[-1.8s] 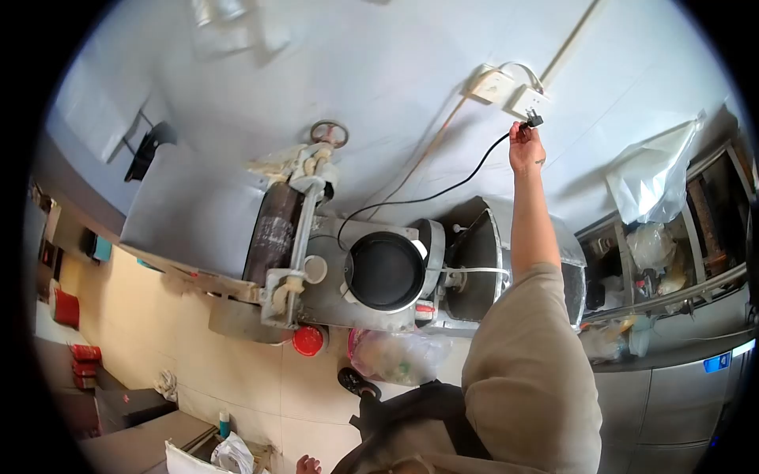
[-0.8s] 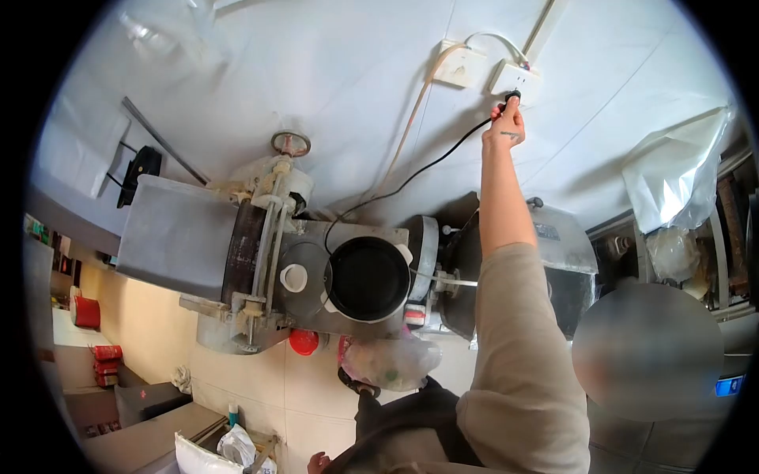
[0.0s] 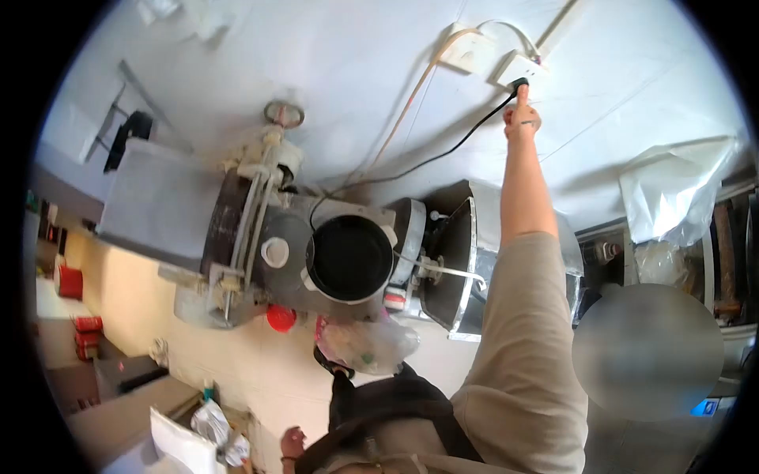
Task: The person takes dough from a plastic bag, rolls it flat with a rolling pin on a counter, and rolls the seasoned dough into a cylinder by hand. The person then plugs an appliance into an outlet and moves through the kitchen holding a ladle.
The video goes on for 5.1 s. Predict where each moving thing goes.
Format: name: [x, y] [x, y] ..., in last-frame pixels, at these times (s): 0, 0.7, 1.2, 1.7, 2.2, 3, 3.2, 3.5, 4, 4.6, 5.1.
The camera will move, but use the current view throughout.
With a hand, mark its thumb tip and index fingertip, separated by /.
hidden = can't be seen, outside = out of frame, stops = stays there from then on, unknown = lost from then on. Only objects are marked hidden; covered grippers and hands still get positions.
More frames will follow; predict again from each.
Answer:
left hand: [299, 431]/[298, 428] [367, 473]/[363, 470] outside outside outside outside outside unknown
right hand: [527, 85]/[519, 106] [393, 337]/[393, 332] [355, 344]/[359, 333] [358, 379]/[356, 375] [277, 456]/[276, 452] outside outside outside outside unknown

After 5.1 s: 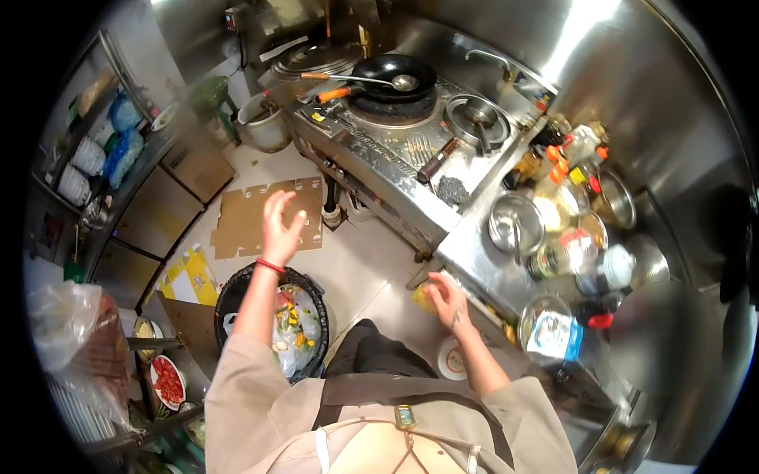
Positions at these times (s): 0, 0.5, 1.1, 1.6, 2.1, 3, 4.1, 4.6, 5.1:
steel ladle with wooden handle: [362, 79] [355, 76] [408, 97] [401, 105] [390, 93] [409, 163] hidden hidden hidden
left hand: [300, 214]/[292, 195] [306, 76]/[299, 66] [351, 106]/[352, 92] [328, 168]/[330, 156] [301, 222]/[299, 205] [373, 468]/[359, 461] outside unknown
right hand: [432, 287]/[430, 276] [385, 113]/[383, 113] [390, 84]/[389, 85] [388, 97]/[388, 99] [398, 89]/[389, 92] [442, 212]/[423, 228] unknown

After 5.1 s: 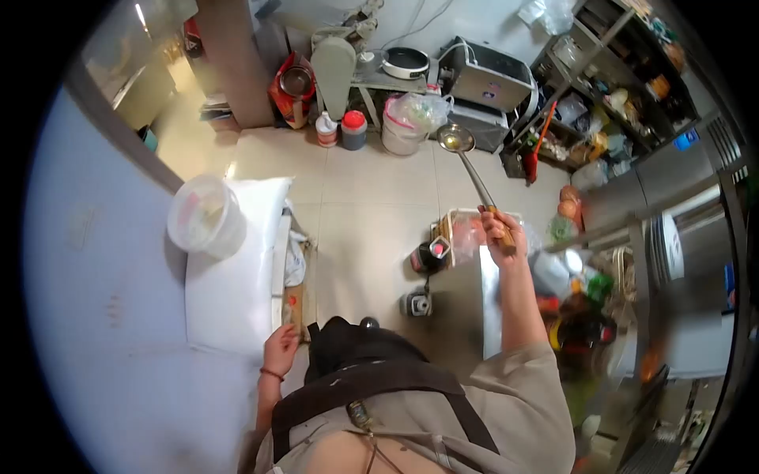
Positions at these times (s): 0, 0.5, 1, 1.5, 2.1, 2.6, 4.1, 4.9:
steel ladle with wooden handle: [477, 181] [422, 36] [418, 27] [411, 23] [444, 44] [384, 439] hidden hidden
left hand: [297, 339]/[294, 328] [299, 148]/[298, 141] [291, 143]/[288, 142] [293, 74]/[296, 75] [371, 89]/[379, 92] [415, 196]/[420, 203] unknown
right hand: [499, 214]/[485, 210] [432, 43]/[428, 45] [418, 37]/[418, 38] [410, 35]/[413, 34] [413, 57]/[415, 55] [325, 396]/[354, 400] unknown

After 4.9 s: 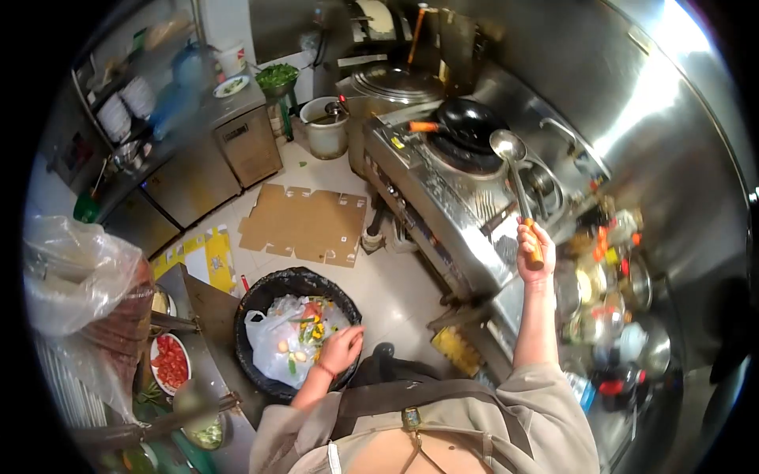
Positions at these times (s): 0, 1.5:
left hand: [360, 339]/[362, 330] [171, 202]/[166, 200]
right hand: [537, 225]/[521, 217] [241, 91]/[242, 89]

